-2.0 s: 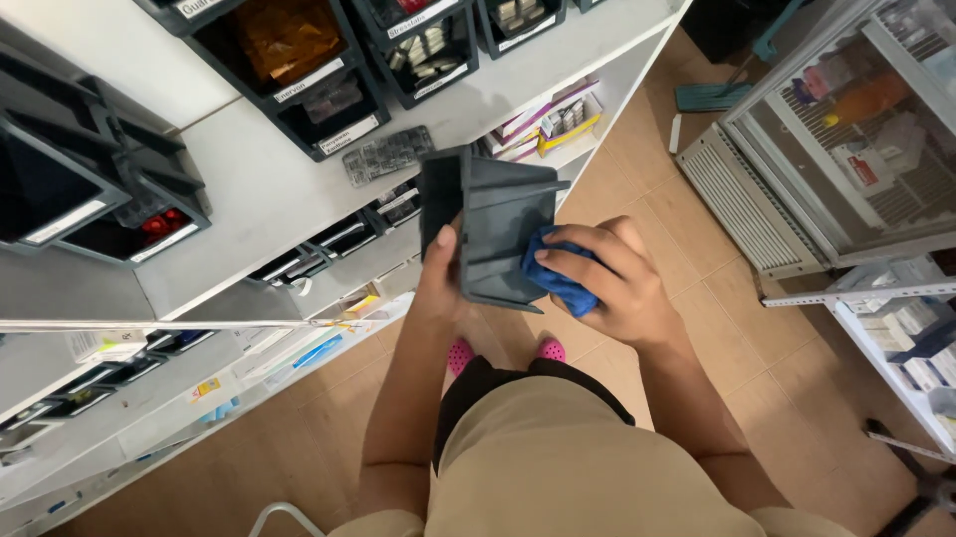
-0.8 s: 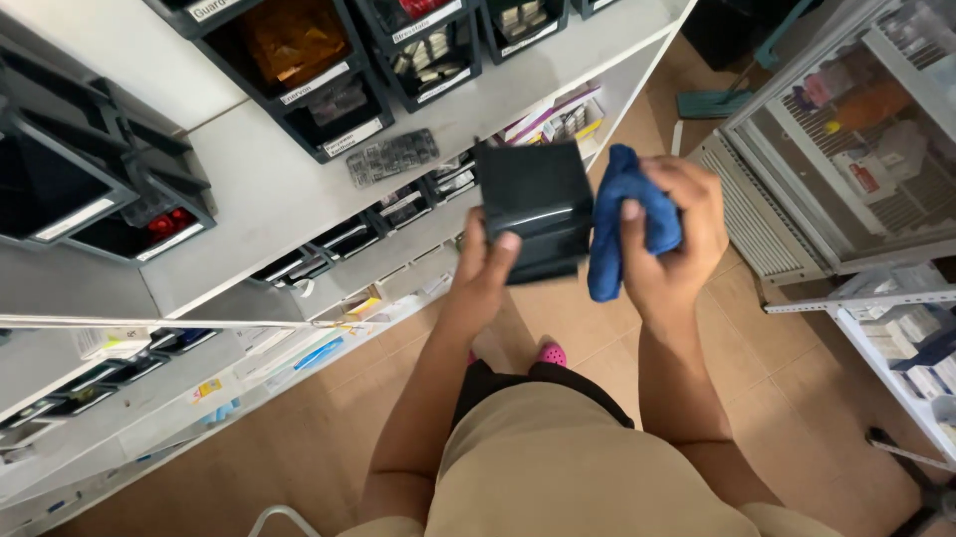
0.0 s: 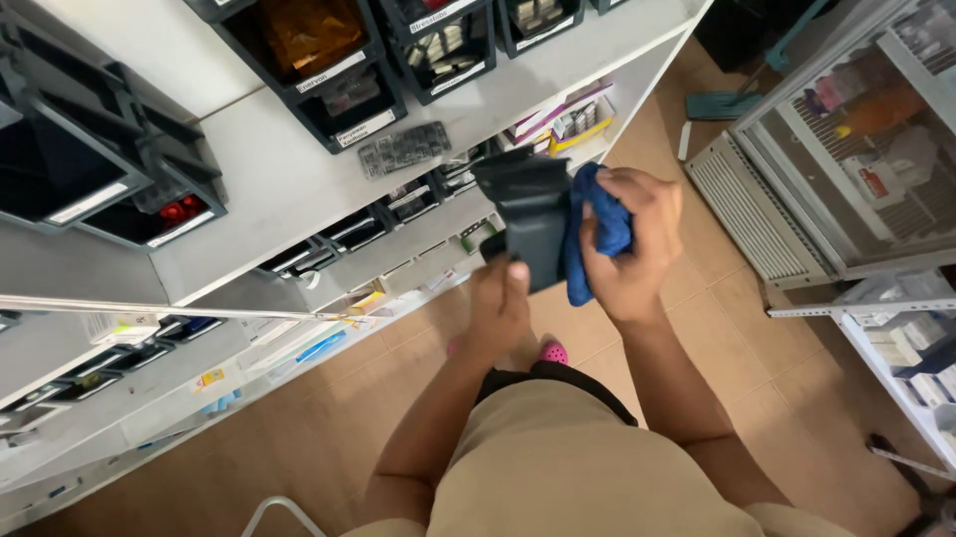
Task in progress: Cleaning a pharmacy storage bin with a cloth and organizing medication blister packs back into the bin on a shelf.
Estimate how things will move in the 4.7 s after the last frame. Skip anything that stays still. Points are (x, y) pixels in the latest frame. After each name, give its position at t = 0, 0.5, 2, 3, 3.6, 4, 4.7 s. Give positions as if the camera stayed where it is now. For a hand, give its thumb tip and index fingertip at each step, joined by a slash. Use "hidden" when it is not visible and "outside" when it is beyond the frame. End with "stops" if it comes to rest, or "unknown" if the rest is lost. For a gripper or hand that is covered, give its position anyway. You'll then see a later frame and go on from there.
dark grey plastic storage bin: (527, 216) (525, 214) (488, 198) (414, 193) (444, 266) (372, 248) (289, 163)
blue cloth: (595, 228) (604, 248) (549, 249) (527, 302) (580, 259) (505, 273) (395, 231)
left hand: (514, 268)/(524, 292) (528, 287)/(533, 299) (505, 260)/(487, 269) (386, 239)/(374, 224) (454, 318)/(458, 321) (363, 303)/(367, 307) (305, 249)/(240, 207)
right hand: (586, 203)/(600, 179) (587, 220)/(596, 190) (536, 259)/(542, 219) (529, 299)/(518, 274) (549, 238)/(520, 210) (460, 260)/(475, 243) (369, 202)/(371, 158)

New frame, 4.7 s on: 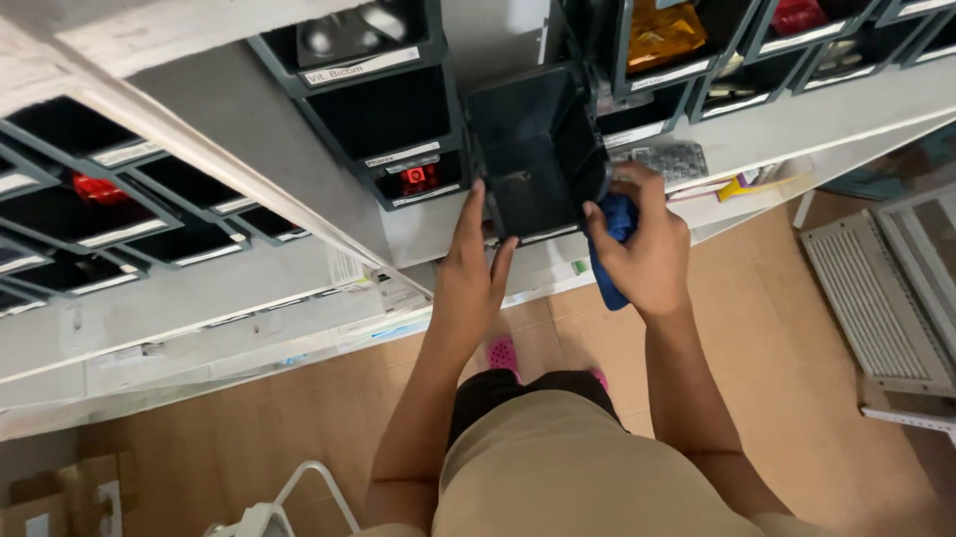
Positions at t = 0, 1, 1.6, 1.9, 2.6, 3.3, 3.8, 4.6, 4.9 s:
dark grey plastic storage bin: (533, 152) (528, 139) (522, 132) (523, 127) (522, 115) (524, 119) stops
blue cloth: (611, 243) (600, 223) (596, 214) (595, 209) (589, 197) (587, 194) (590, 191) (744, 274) (726, 281)
short blister pack: (652, 181) (652, 181) (652, 181) (652, 181) (652, 181) (652, 181) (652, 181) (652, 181) (686, 202)
left hand: (512, 238)/(478, 183) (504, 220)/(473, 168) (499, 210)/(469, 156) (502, 205)/(471, 150) (498, 193)/(477, 143) (500, 201)/(478, 138) (501, 197)/(476, 140) (644, 255)/(652, 216) (678, 218)/(697, 191)
right hand: (589, 208)/(616, 167) (587, 184)/(601, 131) (585, 179)/(594, 129) (586, 175)/(598, 124) (579, 163)/(593, 109) (580, 163)/(593, 107) (591, 161)/(607, 94) (771, 237)/(800, 218) (732, 250)/(743, 229)

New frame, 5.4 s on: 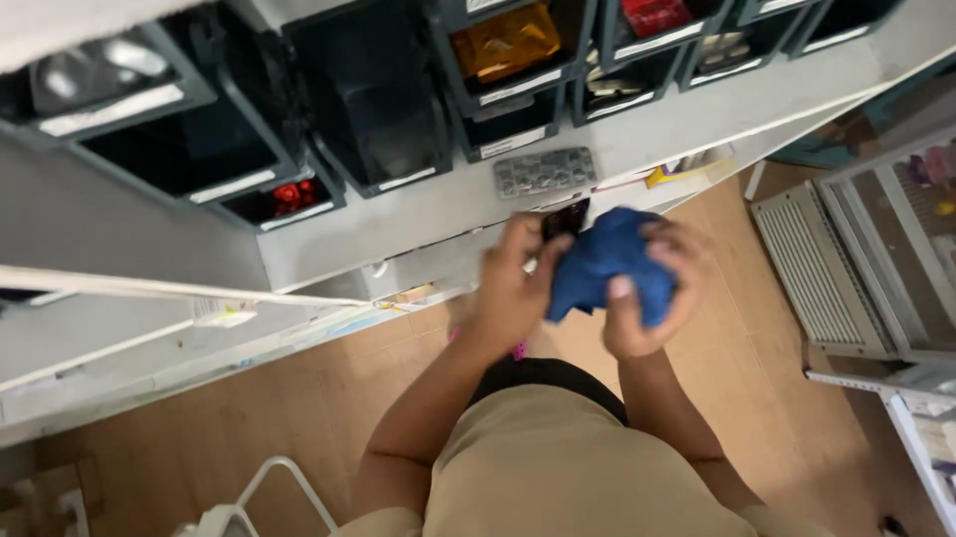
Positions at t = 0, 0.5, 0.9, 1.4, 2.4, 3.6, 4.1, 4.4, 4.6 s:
blue cloth: (608, 265) (648, 232) (605, 256) (556, 290) (606, 308) (578, 294) (605, 282) (543, 291) (522, 287)
short blister pack: (563, 224) (541, 272) (550, 284) (549, 282) (545, 279) hidden (501, 282) (417, 208) (391, 161)
left hand: (570, 239)/(553, 232) (525, 287)/(536, 287) (535, 287)/(552, 263) (509, 297)/(546, 269) (515, 282)/(529, 277) (537, 291)/(574, 275) (496, 276)/(507, 270) (416, 215)/(422, 199) (415, 185)/(420, 174)
right hand: (611, 281)/(650, 245) (654, 204)/(699, 189) (599, 230)/(622, 207) (518, 290)/(543, 271) (626, 281)/(637, 249) (556, 279)/(572, 271) (609, 248)/(627, 230) (529, 258)/(532, 238) (503, 257)/(500, 241)

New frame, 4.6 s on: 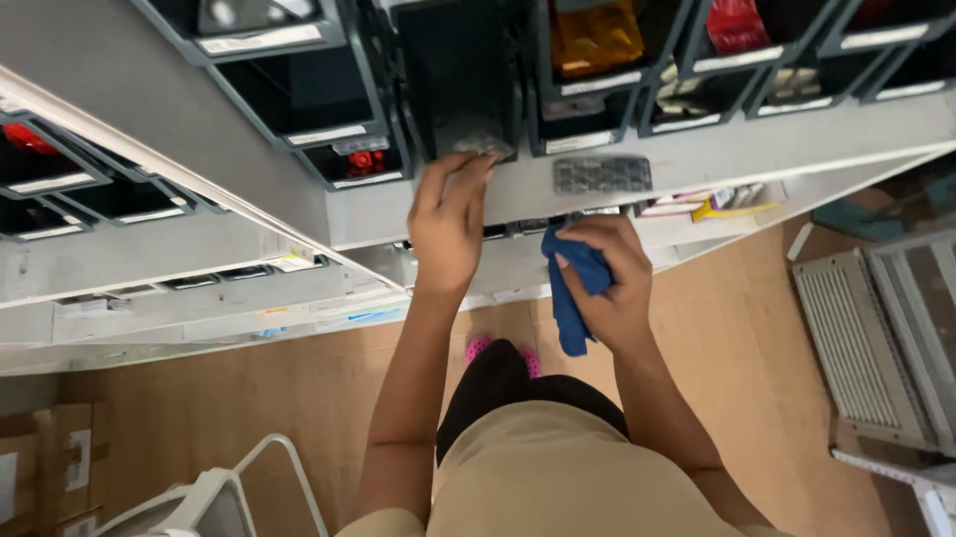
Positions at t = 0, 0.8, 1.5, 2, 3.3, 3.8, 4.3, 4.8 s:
blue cloth: (572, 283) (569, 285) (562, 290) (612, 279) (674, 263) (579, 282) (572, 282) (570, 283)
short blister pack: (475, 143) (489, 133) (477, 96) stops
long blister pack: (602, 175) (602, 175) (602, 175) (602, 175) (627, 239) (619, 217) (601, 217) (585, 220)
left hand: (490, 171)/(497, 160) (527, 180)/(508, 150) (527, 170)/(509, 150) (597, 217)/(601, 176) (571, 258)/(581, 217) (562, 254)/(580, 216) (555, 255)/(573, 214) (543, 237)/(570, 209)
right hand: (558, 252)/(560, 236) (553, 257)/(554, 238) (548, 264)/(547, 247) (617, 245)/(625, 230) (701, 206)/(718, 192) (567, 271)/(571, 244) (558, 275)/(561, 247) (555, 286)/(553, 257)

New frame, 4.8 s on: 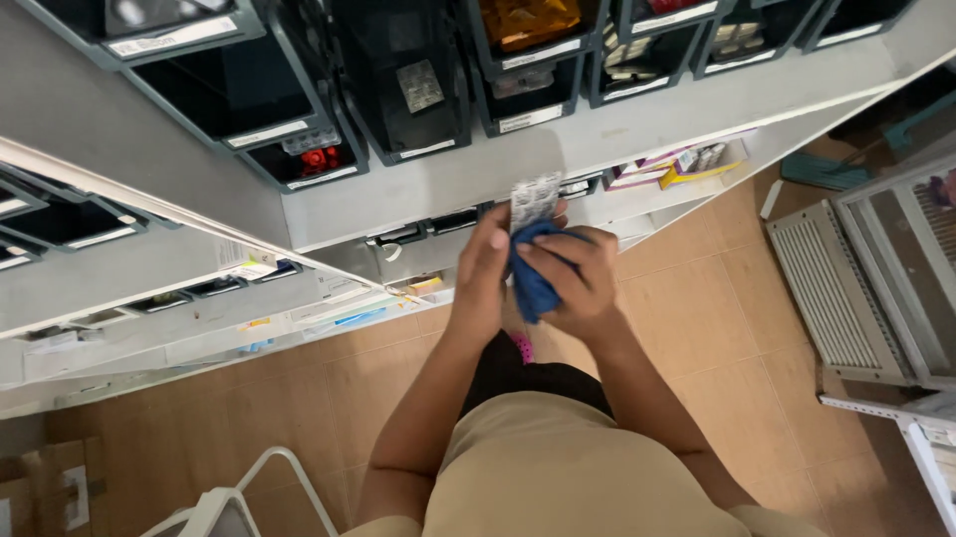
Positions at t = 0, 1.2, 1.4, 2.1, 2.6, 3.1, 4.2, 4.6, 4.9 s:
blue cloth: (538, 272) (504, 317) (509, 319) (512, 288) (536, 303) (550, 265) (529, 263) (514, 245) (523, 242)
long blister pack: (533, 209) (496, 234) (473, 218) (500, 225) (469, 225) (533, 258) (448, 153) (453, 135) (463, 132)
left hand: (504, 229)/(531, 196) (482, 207)/(552, 165) (425, 187)/(512, 140) (455, 195)/(540, 169) (430, 187)/(489, 156) (526, 266)/(548, 242) (461, 189)/(484, 169) (464, 166)/(470, 144) (469, 170)/(482, 145)
right hand: (522, 276)/(517, 248) (497, 305)/(487, 276) (499, 313)/(491, 283) (499, 290)/(497, 252) (519, 303)/(514, 268) (532, 266)/(545, 228) (514, 244)/(510, 199) (494, 227)/(474, 167) (501, 221)/(482, 167)

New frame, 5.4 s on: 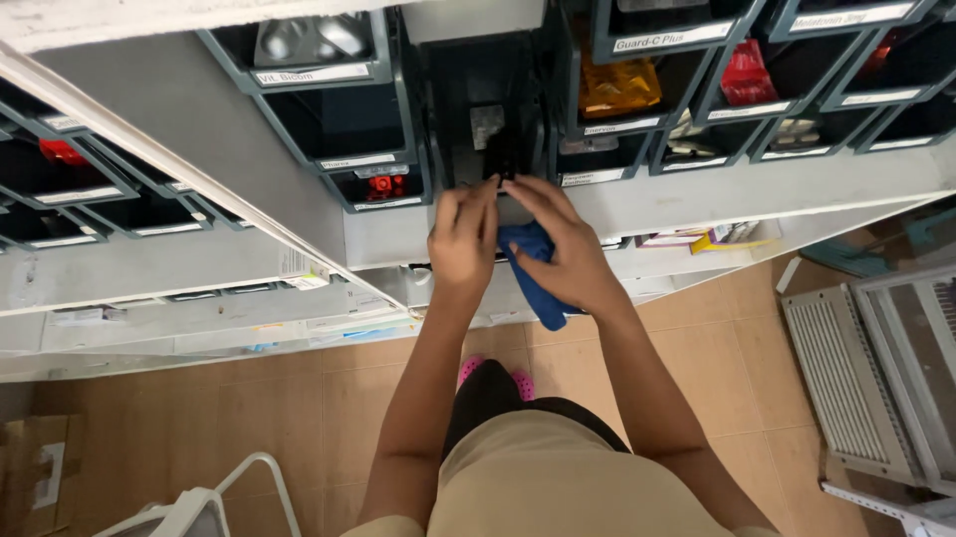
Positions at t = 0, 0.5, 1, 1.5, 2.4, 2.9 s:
long blister pack: (503, 157) (487, 160) (478, 139) stops

